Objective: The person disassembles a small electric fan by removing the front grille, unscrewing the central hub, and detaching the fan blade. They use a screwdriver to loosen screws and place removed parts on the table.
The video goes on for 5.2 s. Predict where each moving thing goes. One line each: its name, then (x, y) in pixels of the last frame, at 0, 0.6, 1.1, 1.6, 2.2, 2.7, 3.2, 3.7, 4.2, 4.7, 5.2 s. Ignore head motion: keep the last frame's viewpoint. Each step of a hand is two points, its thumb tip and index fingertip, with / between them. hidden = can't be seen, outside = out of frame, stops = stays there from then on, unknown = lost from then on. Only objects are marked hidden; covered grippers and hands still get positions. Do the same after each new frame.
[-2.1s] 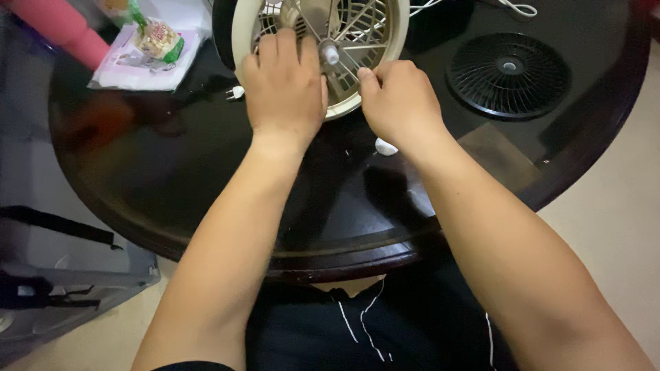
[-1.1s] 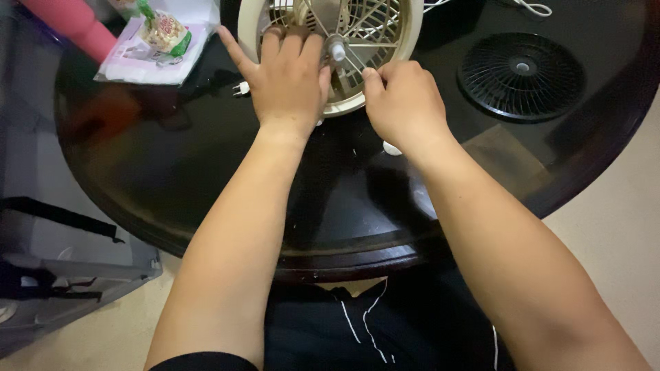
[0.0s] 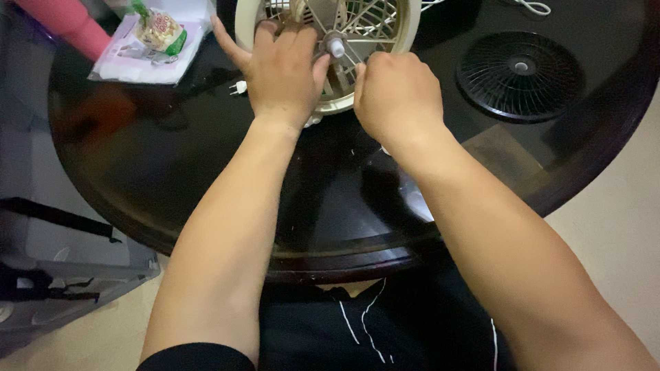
cream cartoon-dog electric fan: (328, 39) (328, 37) (323, 38) (324, 34) (324, 35) (328, 38) (332, 41) (332, 36) outside stops
small blue-handled screwdriver: (358, 65) (357, 67) (362, 62) (358, 67) (356, 66) (355, 70) (360, 77) (360, 73) (378, 68) (369, 70) (372, 75)
left hand: (327, 59)/(311, 46) (326, 58)/(311, 47) (322, 59)/(309, 46) (318, 63)/(307, 45) (322, 65)/(311, 44) (323, 68)/(310, 45) (325, 71)/(312, 44) (328, 75)/(313, 46) stops
right hand: (358, 69)/(376, 83) (358, 74)/(370, 83) (364, 57)/(370, 82) (364, 67)/(377, 81) (361, 60)/(377, 76) (363, 69)/(375, 60) (362, 75)/(368, 54) (363, 78)/(371, 53) (374, 63)/(383, 46) (364, 74)/(371, 55) (368, 77)/(375, 59)

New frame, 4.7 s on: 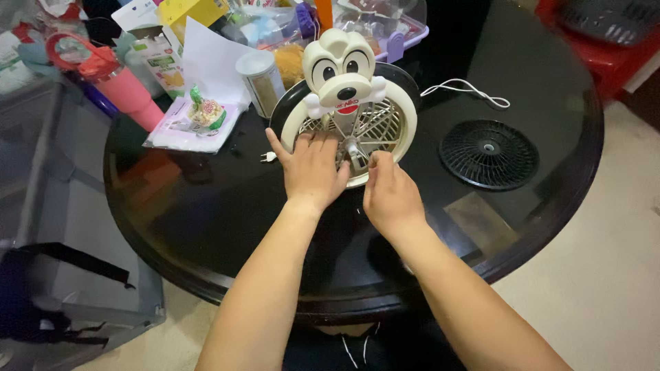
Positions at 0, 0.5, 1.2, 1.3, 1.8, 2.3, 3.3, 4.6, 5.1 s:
right hand: (369, 171)/(374, 160) (372, 173)/(378, 163) (377, 168)/(386, 159) (381, 169)/(384, 172) (372, 173)/(378, 180) (374, 173)/(384, 181) (376, 170)/(379, 173) (377, 171)/(385, 180) (381, 168)/(389, 158)

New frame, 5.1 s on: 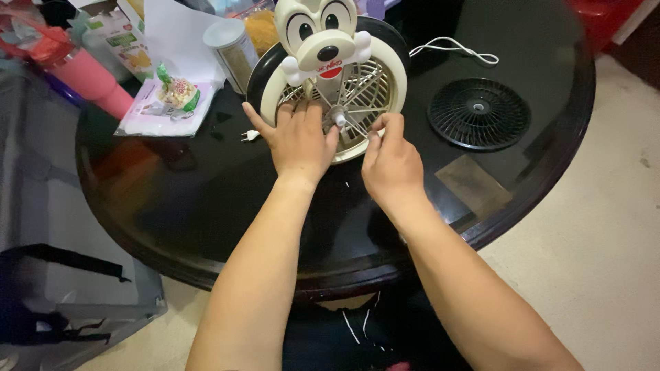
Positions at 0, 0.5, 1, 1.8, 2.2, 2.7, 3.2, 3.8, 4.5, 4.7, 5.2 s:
small blue-handled screwdriver: (372, 140) (370, 136) (368, 138) (370, 139) (371, 140) (368, 142) (372, 148) (387, 203) stops
right hand: (372, 134)/(380, 122) (373, 134)/(382, 121) (369, 139)/(379, 125) (370, 137)/(384, 122) (373, 135)/(387, 120) (373, 138)/(381, 123) (374, 144)/(383, 123) (395, 197)/(393, 183) (384, 145)/(386, 145) (356, 113)/(355, 123) (349, 109)/(355, 118)

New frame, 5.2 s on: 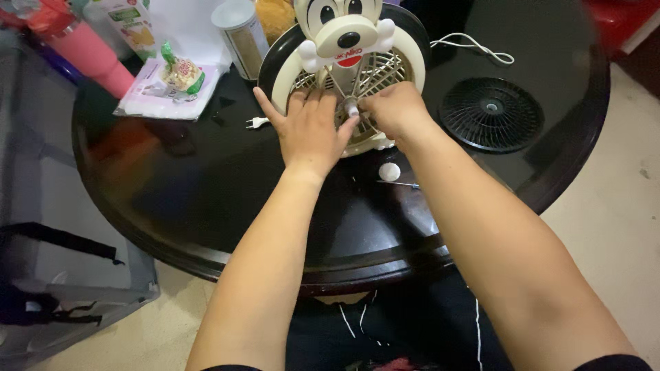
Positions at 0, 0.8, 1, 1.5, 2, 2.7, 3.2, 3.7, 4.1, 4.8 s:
cream cartoon-dog electric fan: (346, 70) (348, 69) (348, 69) (343, 82) (343, 82) (343, 82) (350, 86) (344, 85) (347, 78) (347, 78)
small white plastic hub piece: (352, 109) (354, 108) (357, 108) (324, 165) (304, 192) stops
left hand: (354, 121)/(332, 92) (356, 120)/(342, 98) (358, 117)/(354, 106) (326, 173)/(315, 165) (310, 195)/(301, 192) (311, 150)/(254, 110) (300, 125)/(247, 74) (309, 132)/(243, 80) (314, 186)/(295, 162) (306, 197)/(300, 183)
right hand: (360, 102)/(365, 111) (380, 120)/(383, 133) (388, 154)/(388, 163) (384, 165)/(385, 173) (335, 200)/(341, 200) (365, 118)/(368, 114) (366, 128)/(367, 122) (356, 180)/(359, 173) (371, 163)/(374, 160) (343, 198)/(344, 191)

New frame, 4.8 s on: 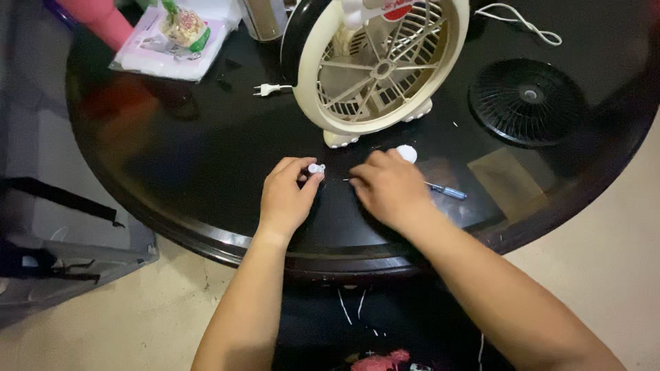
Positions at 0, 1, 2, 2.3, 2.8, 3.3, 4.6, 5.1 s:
cream cartoon-dog electric fan: (377, 58) (377, 58) (377, 58) (377, 58) (354, 53) (332, 48) (344, 81) (341, 84)
small blue-handled screwdriver: (434, 188) (434, 188) (517, 159) (529, 160) (531, 156) (534, 155) (509, 156) (516, 157)
small white plastic hub piece: (316, 169) (371, 162) (458, 119) stops
round white ridged cap: (406, 155) (406, 155) (417, 144) (454, 138) stops
left hand: (320, 175)/(315, 160) (374, 170)/(370, 151) (422, 153)/(415, 141) (461, 145)/(455, 128) unknown
right hand: (360, 178)/(361, 171) (451, 127)/(452, 126) (448, 177)/(456, 163) (449, 180)/(457, 171) (457, 175)/(464, 172) (467, 170)/(471, 167) (487, 160)/(490, 156) (491, 160)/(493, 157)

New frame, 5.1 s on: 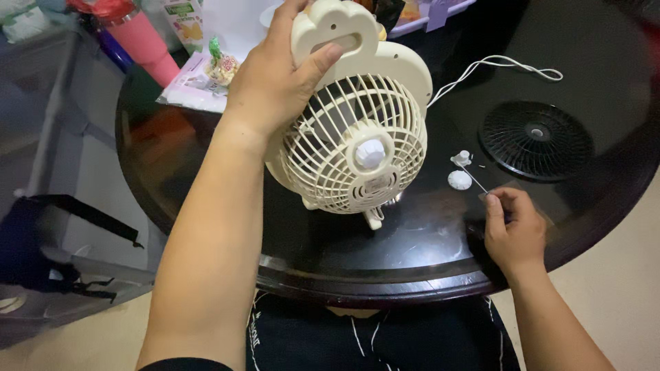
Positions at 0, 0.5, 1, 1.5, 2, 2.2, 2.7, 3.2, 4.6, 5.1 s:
cream cartoon-dog electric fan: (351, 122) (348, 117) (346, 119) (347, 117) (347, 117) (347, 118) (348, 119) (349, 118) (360, 116) (362, 114)
small blue-handled screwdriver: (489, 194) (462, 123) (379, 43) (369, 35) (356, 36) (350, 32) (348, 31) (347, 30) (354, 26) (366, 31)
left hand: (338, 55)/outside (334, 65)/(294, 3) (334, 64)/(293, 3) (333, 63)/(293, 2) (335, 63)/(291, 3) (335, 63)/(290, 5) (337, 65)/(294, 1) (337, 65)/(296, 1) (349, 62)/outside (345, 60)/outside
right hand: (492, 198)/(496, 195) (480, 137)/(475, 128) (384, 44)/(386, 45) (371, 39)/(375, 36) (361, 43)/(370, 46) (360, 39)/(378, 60) (354, 32)/(372, 40) (352, 38)/(380, 55) (381, 61)/(387, 52) (373, 41)/(395, 43)

